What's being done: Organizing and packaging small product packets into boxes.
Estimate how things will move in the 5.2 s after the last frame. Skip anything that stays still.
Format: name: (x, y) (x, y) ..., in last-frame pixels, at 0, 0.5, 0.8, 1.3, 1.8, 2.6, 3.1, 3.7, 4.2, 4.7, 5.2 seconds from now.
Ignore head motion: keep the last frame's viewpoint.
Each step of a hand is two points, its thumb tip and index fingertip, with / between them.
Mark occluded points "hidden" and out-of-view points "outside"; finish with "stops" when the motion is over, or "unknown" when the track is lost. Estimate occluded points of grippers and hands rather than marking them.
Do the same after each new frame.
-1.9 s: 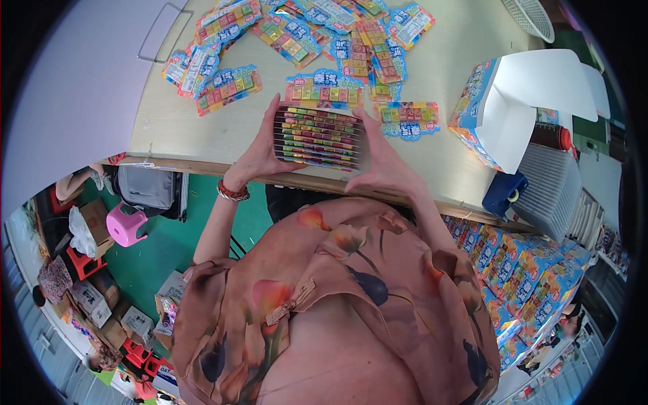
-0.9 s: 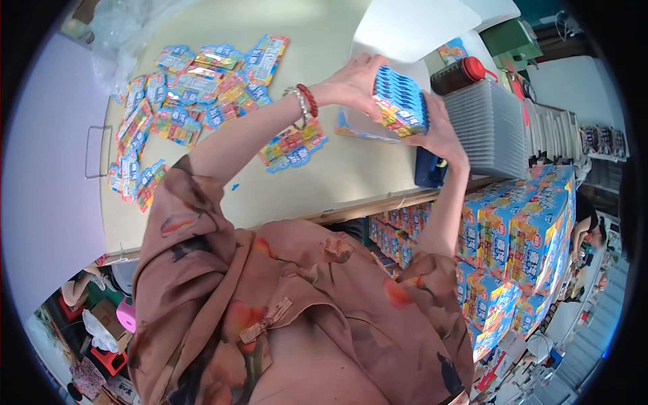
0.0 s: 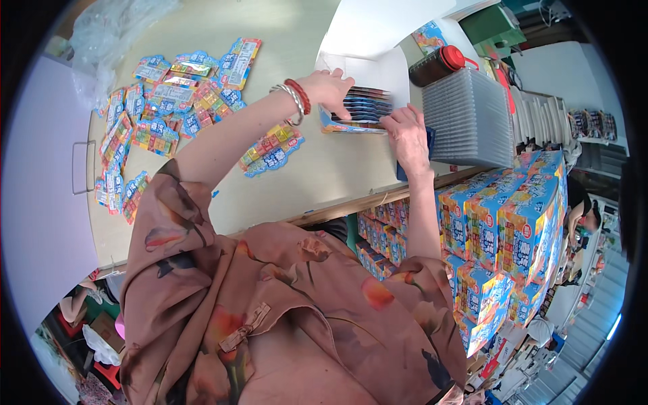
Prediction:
stack of candy packets: (364, 106) (369, 108) (374, 107) (347, 107) stops
stack of candy packets: (196, 166) (196, 166) (196, 166) (196, 166) (196, 166) (204, 167) (211, 177) (198, 162) (182, 190) (137, 211) (170, 187)
candy packet: (224, 105) (224, 105) (224, 105) (224, 105) (214, 101) (254, 95) (229, 55) hidden hidden hidden hidden
candy packet: hidden hidden hidden hidden hidden (113, 160) (113, 160) (113, 160) (113, 160) (115, 154) (167, 161)
candy packet: (156, 137) (156, 137) (156, 137) (156, 137) (168, 135) (161, 124) stops
left hand: (347, 122)/(347, 86) (354, 128)/(368, 86) (367, 127)/(373, 86) (308, 111)/(309, 90) (166, 146)/(160, 112) (201, 184)/(183, 166) (206, 196)/(196, 179) (195, 183)/(181, 164) (188, 209)/(162, 188) (156, 227)/(147, 224) (167, 210)/(150, 199)
right hand: (389, 127)/(384, 122) (380, 123)/(383, 125) (381, 125)/(385, 120) (330, 95)/(327, 87) (221, 120)/(246, 82) (266, 91)/(273, 88) (248, 46)/(249, 42) (191, 108)/(179, 85) (162, 165)/(179, 171) (138, 161)/(141, 144) (207, 180)/(204, 180)

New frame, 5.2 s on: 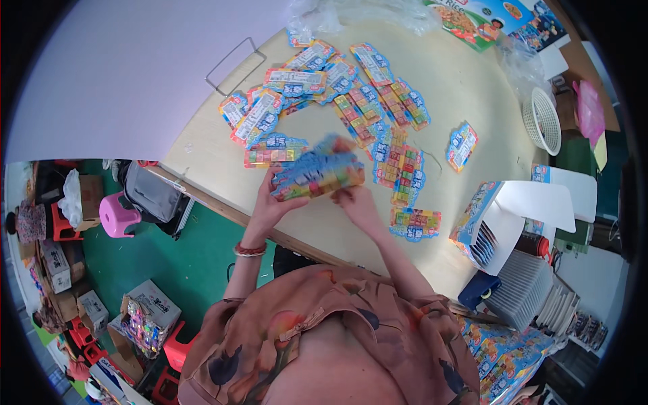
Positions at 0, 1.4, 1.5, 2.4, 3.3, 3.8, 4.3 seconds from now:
stack of candy packets: (317, 177) (347, 203) (347, 202) (346, 213) (345, 215) (353, 208) (338, 201)
candy packet: (386, 162) (386, 162) (386, 162) (378, 157) (371, 161) hidden hidden
left hand: (304, 196)/(288, 168) (328, 217)/(329, 178) (330, 220)/(331, 184) (330, 228)/(329, 194) (329, 231)/(328, 193) (338, 227)/(332, 163) (322, 222)/(319, 175)
right hand: (341, 195)/(336, 191) (397, 180)/(424, 176) (396, 180)/(422, 175) (372, 158)/(397, 135) (368, 180)/(384, 156) (352, 180)/(357, 182) (337, 125)/(352, 113)

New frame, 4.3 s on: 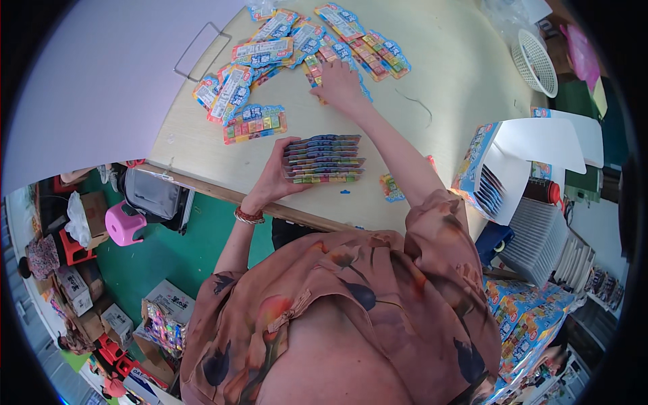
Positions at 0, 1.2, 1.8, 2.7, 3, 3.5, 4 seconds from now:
candy packet: (318, 73) (320, 111) (334, 142) hidden hidden hidden hidden
left hand: (312, 185)/(300, 138) (313, 193)/(305, 132) (320, 194)/(275, 129) (318, 192)/(287, 130) (319, 192)/(288, 129) (319, 194)/(289, 128) (317, 193)/(294, 132)
right hand: (315, 86)/(329, 73) (343, 121)/(351, 110) (363, 149)/(358, 142) (382, 156)/(366, 129) (366, 168)/(360, 136) (364, 160)/(358, 138) (367, 159)/(363, 156)

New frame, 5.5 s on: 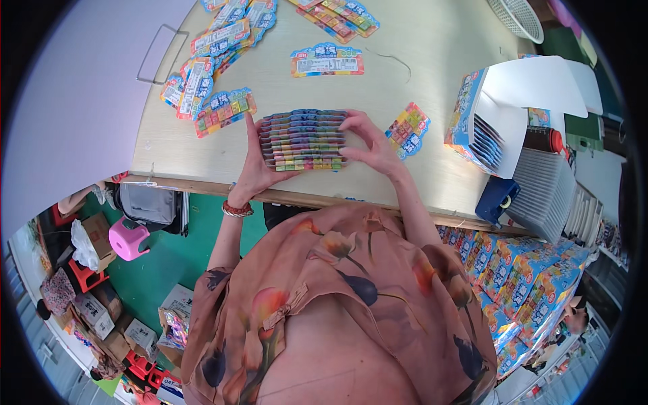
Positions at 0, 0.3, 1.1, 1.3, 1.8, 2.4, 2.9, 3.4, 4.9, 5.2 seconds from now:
stack of candy packets: (487, 143) (487, 143) (487, 143) (487, 143) (487, 143) (487, 143) (485, 144) (402, 130) (348, 139) (348, 139)
blue candy display box: (487, 123) (487, 123) (487, 123) (487, 123) (487, 123) (487, 123) (489, 124) (411, 108) (362, 111) (353, 113)
stack of candy packets: (302, 141) (305, 144) (529, 120) (521, 115) (510, 112) (507, 112) (501, 108) (435, 88) (370, 91) (370, 91)
candy packet: (407, 132) (407, 132) (407, 132) (407, 132) (407, 132) (407, 132) (412, 124) (266, 77) (258, 79) (258, 79)
left hand: (302, 171)/(247, 111) (302, 176)/(265, 114) (490, 113)/(520, 84) (485, 109)/(514, 87) (476, 116)/(507, 86) (492, 113)/(494, 82) (413, 158)/(426, 133) (278, 95)/(272, 64) (310, 135)/(319, 108) (290, 88)/(302, 81)
right hand: (343, 156)/(341, 121) (330, 177)/(338, 109) (501, 137)/(535, 111) (494, 130)/(525, 110) (486, 129)/(516, 110) (483, 125)/(509, 106) (508, 143)/(518, 130) (441, 127)/(451, 109) (346, 68)/(348, 66) (339, 63)/(340, 60)

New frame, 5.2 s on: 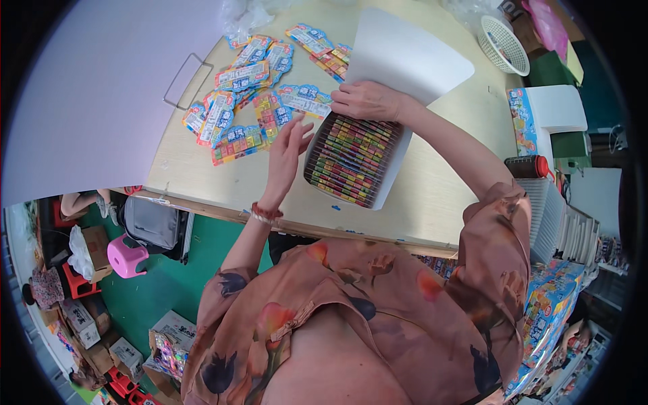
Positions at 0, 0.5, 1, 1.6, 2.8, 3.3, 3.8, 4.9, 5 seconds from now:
blue candy display box: (354, 152) (358, 152) (360, 152) (359, 147) (369, 135) (371, 140) (380, 137) stops
left hand: (302, 127)/(312, 122) (324, 134)/(319, 123) (316, 159)/(307, 139) (366, 200)/(362, 167) (398, 181)/(397, 151) (345, 84)/(351, 74) (339, 163)/(349, 133) (353, 182)/(362, 169) (353, 184)/(372, 174)
right hand: (344, 107)/(344, 105) (349, 115)/(348, 112) (339, 114)/(336, 107) (406, 165)/(409, 161) (401, 101)/(401, 101) (406, 106)/(405, 90) (397, 182)/(401, 145) (390, 189)/(393, 176) (388, 189)/(391, 176)

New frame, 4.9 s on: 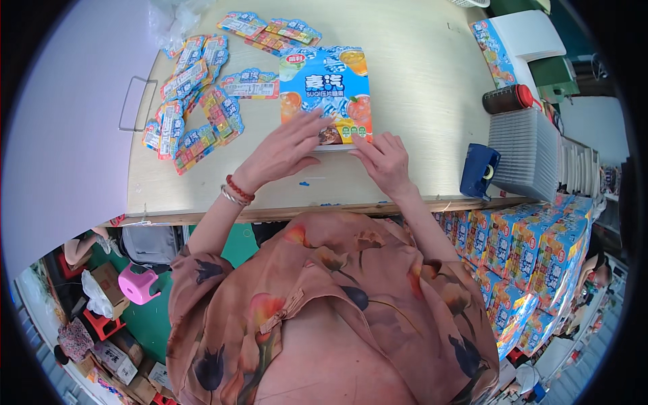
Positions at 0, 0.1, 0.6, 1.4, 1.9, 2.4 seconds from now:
blue candy display box: (325, 99) (324, 99) (325, 96) (327, 93) (339, 96) (335, 94)
left hand: (314, 154)/(318, 138) (315, 155)/(331, 140) (309, 148)/(334, 141) (310, 145)/(333, 138) (332, 151)/(351, 138) (339, 153)/(355, 134)
right hand: (356, 152)/(354, 137) (354, 152)/(352, 137) (464, 166)/(467, 164) (478, 206)/(474, 206) (441, 176)/(435, 175) (351, 149)/(344, 153)

